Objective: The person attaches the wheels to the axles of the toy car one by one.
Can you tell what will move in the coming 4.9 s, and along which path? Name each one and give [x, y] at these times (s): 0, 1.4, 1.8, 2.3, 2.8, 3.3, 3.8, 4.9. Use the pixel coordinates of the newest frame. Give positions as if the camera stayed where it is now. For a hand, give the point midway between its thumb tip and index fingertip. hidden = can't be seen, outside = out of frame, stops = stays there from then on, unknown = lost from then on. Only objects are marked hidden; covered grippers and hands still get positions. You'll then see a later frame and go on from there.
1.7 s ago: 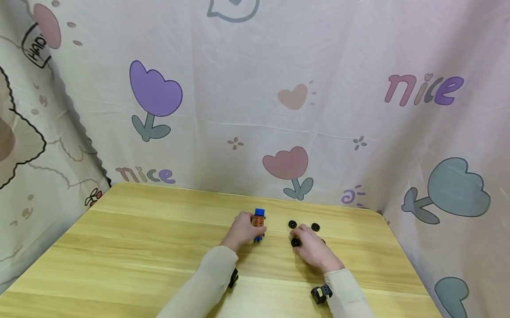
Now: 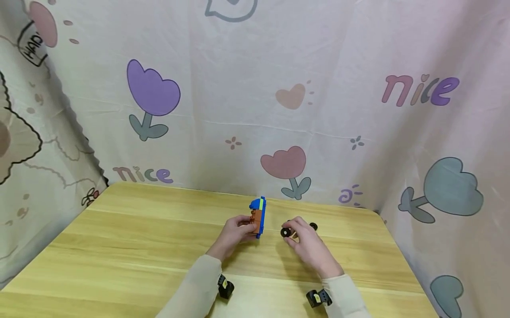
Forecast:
black toy wheel: [285, 232] [265, 234] [264, 235] [264, 235] [263, 236] [265, 235] [265, 236] [264, 241]
right hand: [279, 235] [259, 238] [258, 239] [257, 239] [260, 235] [261, 234] [261, 235] [265, 240]

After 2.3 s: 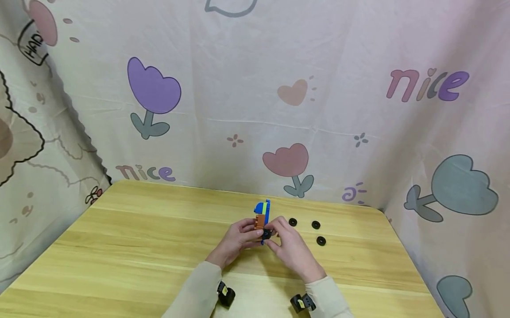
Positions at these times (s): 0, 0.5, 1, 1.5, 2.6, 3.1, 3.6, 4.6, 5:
blue and orange toy car: [262, 221] [263, 220] [264, 218] [264, 219] [261, 226] [259, 228] [258, 231] stops
black toy wheel: [266, 234] [265, 234] [267, 233] [267, 234] [266, 240] [263, 241] [262, 244] stops
right hand: [259, 238] [262, 233] [263, 233] [263, 234] [267, 239] [292, 238] [319, 236] [316, 245] [317, 245]

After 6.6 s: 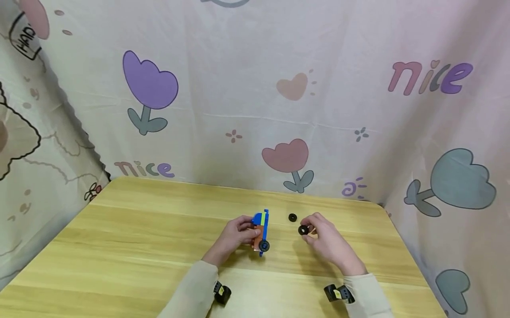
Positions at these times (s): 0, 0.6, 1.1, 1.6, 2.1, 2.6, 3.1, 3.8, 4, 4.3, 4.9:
black toy wheel: [304, 230] [289, 227] [278, 224] [268, 225] stops
right hand: [297, 233] [283, 231] [272, 227] [263, 229] [263, 227] [261, 228] [262, 223] [262, 226] stops

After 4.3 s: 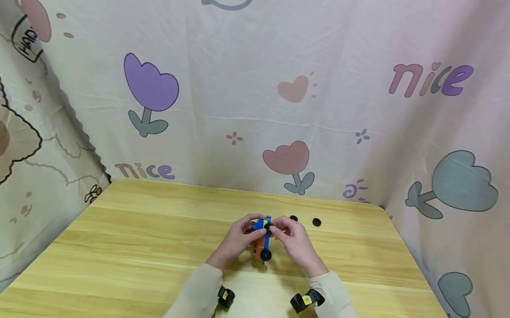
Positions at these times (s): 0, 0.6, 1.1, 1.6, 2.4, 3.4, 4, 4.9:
blue and orange toy car: [263, 240] [264, 242] [264, 238] [259, 225] [262, 224] [266, 225] [267, 230] [266, 234]
black toy wheel: [266, 254] [267, 256] [269, 251] [268, 236] [274, 231] [278, 226] [277, 222] hidden
black toy wheel: [268, 227] [269, 228] [268, 224] [258, 211] [261, 209] [259, 209] hidden hidden
left hand: [260, 225] [261, 228] [257, 224] [249, 217] [248, 220] [249, 222] [257, 230] [261, 234]
right hand: [264, 229] [265, 229] [266, 231] [261, 239] [266, 234] [273, 230] [277, 226] [275, 225]

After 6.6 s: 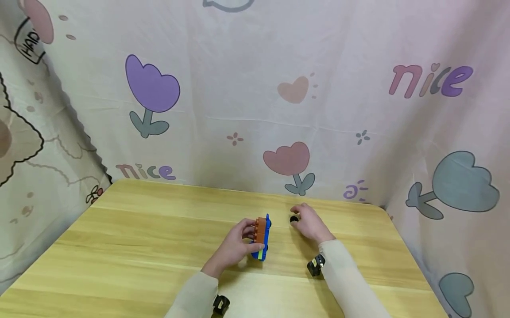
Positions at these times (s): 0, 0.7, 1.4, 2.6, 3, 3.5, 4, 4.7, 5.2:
black toy wheel: [294, 219] [294, 221] [288, 222] [283, 226] [279, 227] [275, 227] [272, 229] [270, 229] [268, 232]
right hand: [287, 218] [289, 222] [283, 224] [278, 229] [273, 231] [270, 232] [266, 233] stops

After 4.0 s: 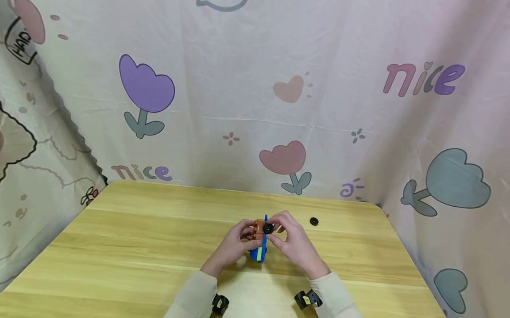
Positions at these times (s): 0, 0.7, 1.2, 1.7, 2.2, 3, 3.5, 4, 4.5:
blue and orange toy car: [260, 239] [259, 242] [258, 243] [258, 242] [257, 241] [259, 238] [259, 238] [258, 235] [255, 230]
black toy wheel: [269, 229] [266, 228] [264, 231] [265, 229] [264, 229] [267, 226] [267, 225] [266, 224] [263, 219]
right hand: [262, 232] [259, 233] [258, 230] [260, 227] [261, 226] [264, 223] [264, 223] [274, 220] [288, 222]

